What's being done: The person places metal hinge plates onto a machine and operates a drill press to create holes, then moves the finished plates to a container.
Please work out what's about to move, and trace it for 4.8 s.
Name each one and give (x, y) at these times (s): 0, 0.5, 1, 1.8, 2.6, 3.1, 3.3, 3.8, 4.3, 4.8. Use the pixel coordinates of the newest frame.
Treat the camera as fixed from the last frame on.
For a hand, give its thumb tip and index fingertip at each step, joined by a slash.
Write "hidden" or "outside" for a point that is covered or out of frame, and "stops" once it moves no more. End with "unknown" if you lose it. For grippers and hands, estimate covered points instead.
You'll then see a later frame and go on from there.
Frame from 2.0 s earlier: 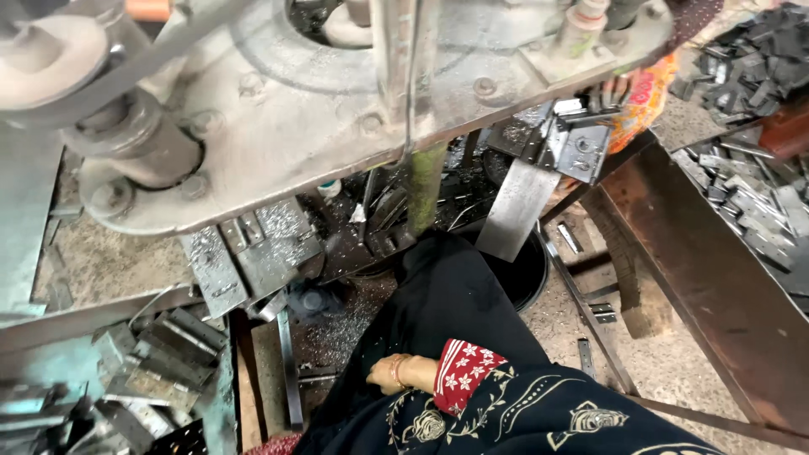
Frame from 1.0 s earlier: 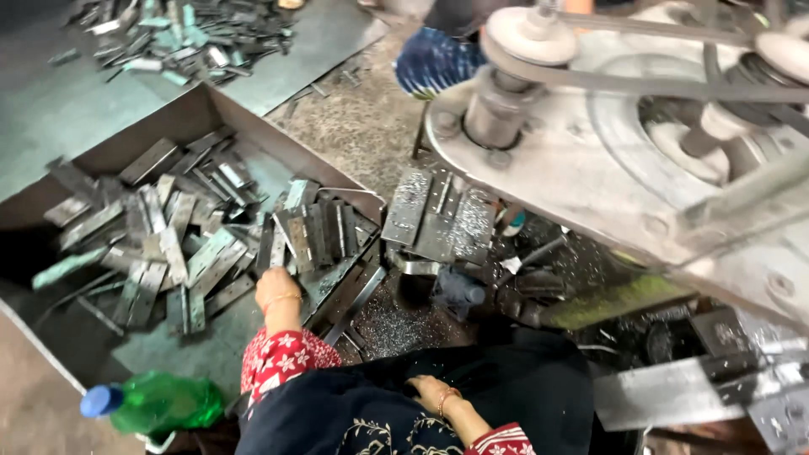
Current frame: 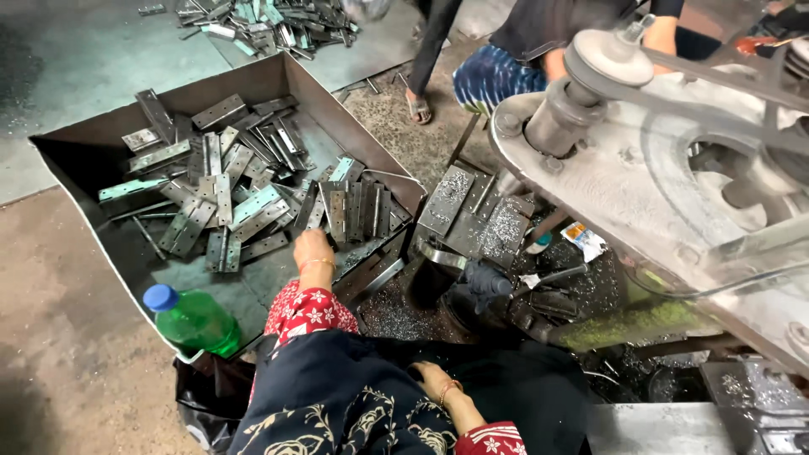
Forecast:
dark steel hinge: (308, 211) (326, 214) (445, 247) (463, 220) (463, 207) (469, 183) (469, 185) (464, 203) (468, 202) (467, 194)
drill press lever with dark wrapped grip: (487, 281) (487, 281) (467, 281) (462, 267) (455, 310) (441, 332) (447, 317) (440, 337) (443, 328) (443, 321)
left hand: (318, 241)/(320, 238) (336, 237)/(339, 220) (429, 264)/(440, 255) (445, 258)/(449, 246) (449, 244)/(447, 238) (445, 235)/(441, 234) (448, 231)/(444, 229) (447, 236)/(446, 228) (453, 232)/(450, 231) (449, 227)/(449, 218)
right hand: (413, 380)/(407, 365) (462, 358)/(454, 344) (456, 288)/(465, 268) (463, 282)/(466, 258) (448, 327)/(468, 319) (432, 348)/(450, 347) (440, 337)/(457, 338) (430, 353)/(450, 348) (435, 344)/(456, 338) (436, 341)/(454, 340)

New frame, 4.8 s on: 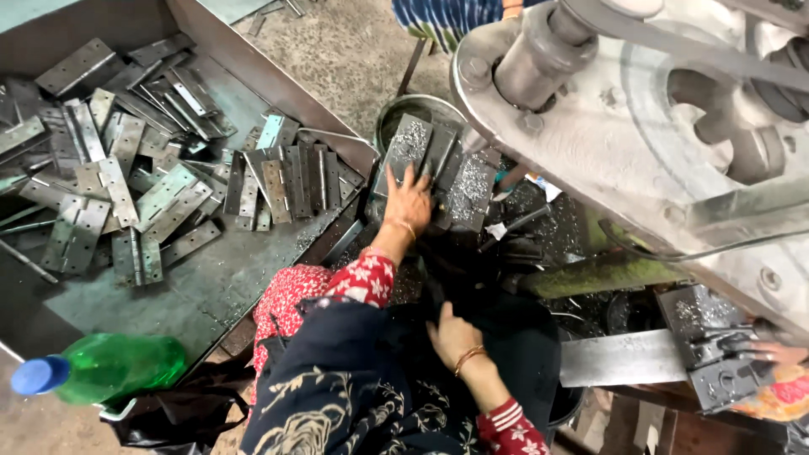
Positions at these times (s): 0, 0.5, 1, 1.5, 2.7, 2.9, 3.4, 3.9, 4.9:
dark steel hinge: (444, 154) (444, 154) (445, 150) (447, 149) (436, 200) (437, 211) (455, 210) (435, 195) (436, 176)
drill press lever with dark wrapped grip: (434, 298) (423, 313) (419, 314) (426, 313) (436, 316) (437, 304) (434, 270) (430, 236) (430, 300)
left hand: (428, 197)/(425, 184) (426, 193)/(423, 184) (431, 184)/(427, 171) (433, 185)/(427, 174) (423, 241)/(418, 233) (430, 220)/(433, 210) (423, 193)/(428, 184) (416, 232)/(419, 213) (423, 208)/(418, 207)
right hand: (430, 322)/(448, 315) (417, 337)/(437, 318) (412, 334)/(434, 316) (420, 336)/(440, 317) (431, 338)/(450, 324) (442, 319)/(455, 308) (483, 227)/(491, 217) (432, 242)/(437, 214) (424, 322)/(444, 299)

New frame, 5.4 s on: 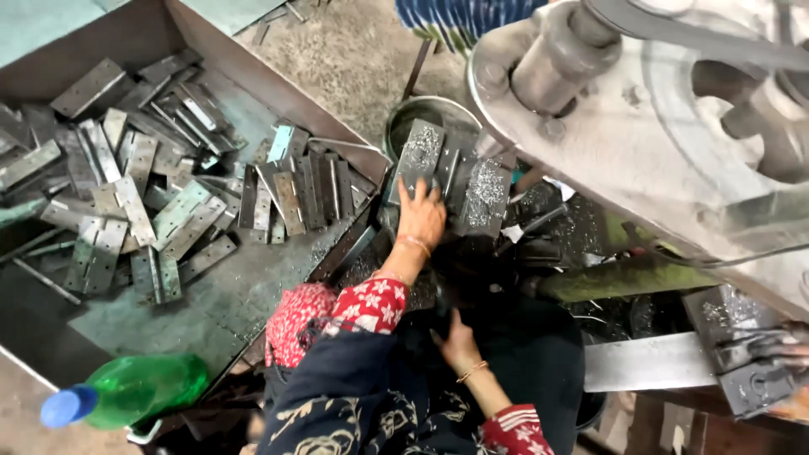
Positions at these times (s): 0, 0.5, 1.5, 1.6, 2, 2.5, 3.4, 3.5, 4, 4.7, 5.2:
dark steel hinge: (451, 174) (451, 160) (309, 168) (325, 187) stops
rust-tinted steel hinge: (287, 201) (287, 201) (287, 201) (287, 201) (267, 187) (351, 174) (445, 174) (447, 161) stops
left hand: (441, 210)/(437, 205) (443, 208)/(438, 199) (315, 175)/(287, 165) (295, 193)/(261, 192) (292, 212)/(265, 204) (357, 189)/(346, 175) (422, 229)/(426, 217) (422, 227)/(427, 216) (431, 226)/(428, 210) (431, 233)/(429, 221) (433, 226)/(428, 219)
right hand: (431, 331)/(454, 305) (426, 331)/(445, 306) (430, 320)/(447, 285) (428, 321)/(446, 287) (432, 320)/(449, 286) (433, 324)/(449, 290) (430, 329)/(451, 298) (425, 332)/(446, 303) (434, 323)/(452, 293) (429, 324)/(447, 296) (428, 327)/(446, 298)

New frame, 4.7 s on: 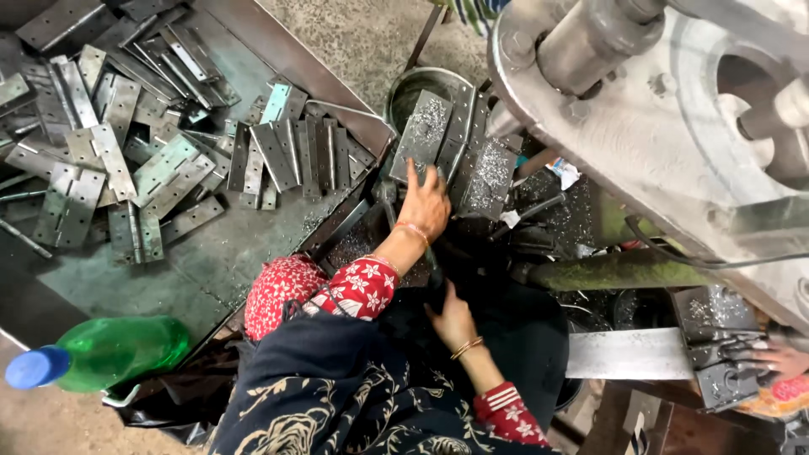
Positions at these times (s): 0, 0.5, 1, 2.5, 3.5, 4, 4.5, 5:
rust-tinted steel hinge: (461, 136) (462, 136) (461, 146) (470, 127) (432, 177) (479, 194) (452, 183) (453, 163)
drill press lever with dark wrapped grip: (436, 289) (438, 292) (432, 295) (438, 290) (451, 272) (453, 260) (455, 248) (426, 296)
left hand: (441, 213)/(439, 200) (444, 205)/(438, 198) (449, 192)/(445, 181) (457, 165)/(451, 153) (429, 179)/(422, 173) (421, 183)/(426, 158) (440, 243)/(440, 207) (433, 206)/(435, 192)
right hand: (428, 304)/(448, 278) (426, 307)/(447, 280) (421, 303)/(443, 280) (428, 305)/(449, 278) (445, 282)/(460, 263) (498, 214)/(507, 202) (456, 252)/(461, 218) (415, 307)/(437, 284)

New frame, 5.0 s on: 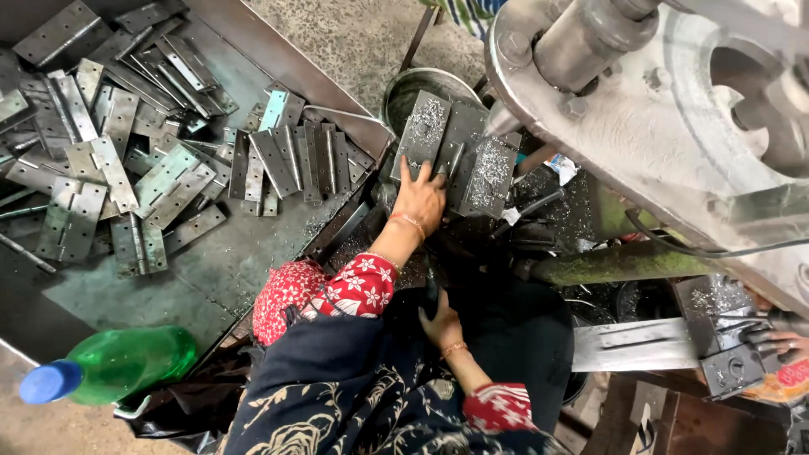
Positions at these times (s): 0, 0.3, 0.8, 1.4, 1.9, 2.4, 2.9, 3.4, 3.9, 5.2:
rust-tinted steel hinge: (454, 164) (466, 161) (464, 146) (466, 137) (466, 126) (328, 143) (330, 140) (333, 143) hidden hidden
gray steel hinge: (311, 163) (311, 163) (311, 163) (311, 163) (311, 163) (311, 163) (311, 163) (306, 145) (324, 145) (335, 121)
drill press lever with dark wrapped grip: (430, 297) (448, 295) (439, 295) (434, 297) (430, 297) (444, 285) (446, 281) (446, 284) (445, 284) (444, 291)
left hand: (434, 207)/(436, 194) (449, 199)/(445, 190) (448, 190)/(445, 182) (451, 193)/(448, 178) (453, 170)/(448, 158) (349, 158)/(330, 134) (342, 174)/(326, 154) (339, 172)/(316, 155) (351, 183)/(328, 161) (321, 138)/(299, 110)
right hand: (419, 308)/(440, 285) (438, 309)/(456, 282) (428, 307)/(449, 282) (423, 309)/(443, 284) (421, 307)/(440, 285) (435, 304)/(453, 273) (436, 300)/(454, 269) (436, 303)/(455, 272) (436, 303)/(458, 271) (436, 309)/(455, 278)

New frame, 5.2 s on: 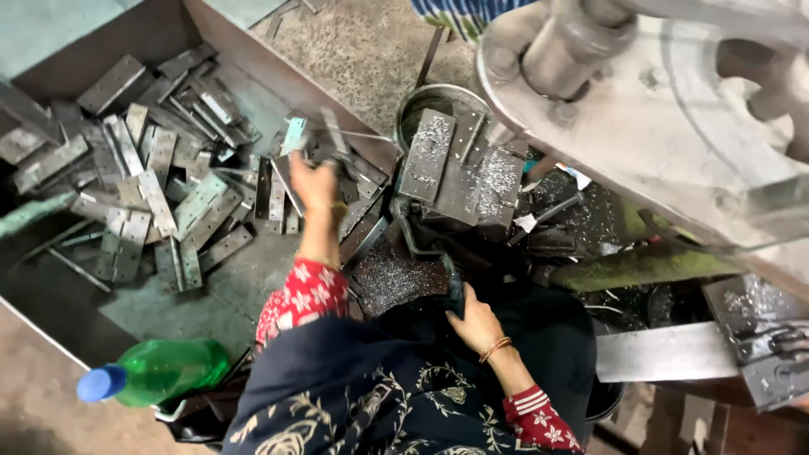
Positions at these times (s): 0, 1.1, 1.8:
gray steel hinge: (334, 142) (460, 144) (456, 140)
left hand: (328, 158)/(306, 135) (444, 210)/(441, 202) (442, 215)/(440, 203)

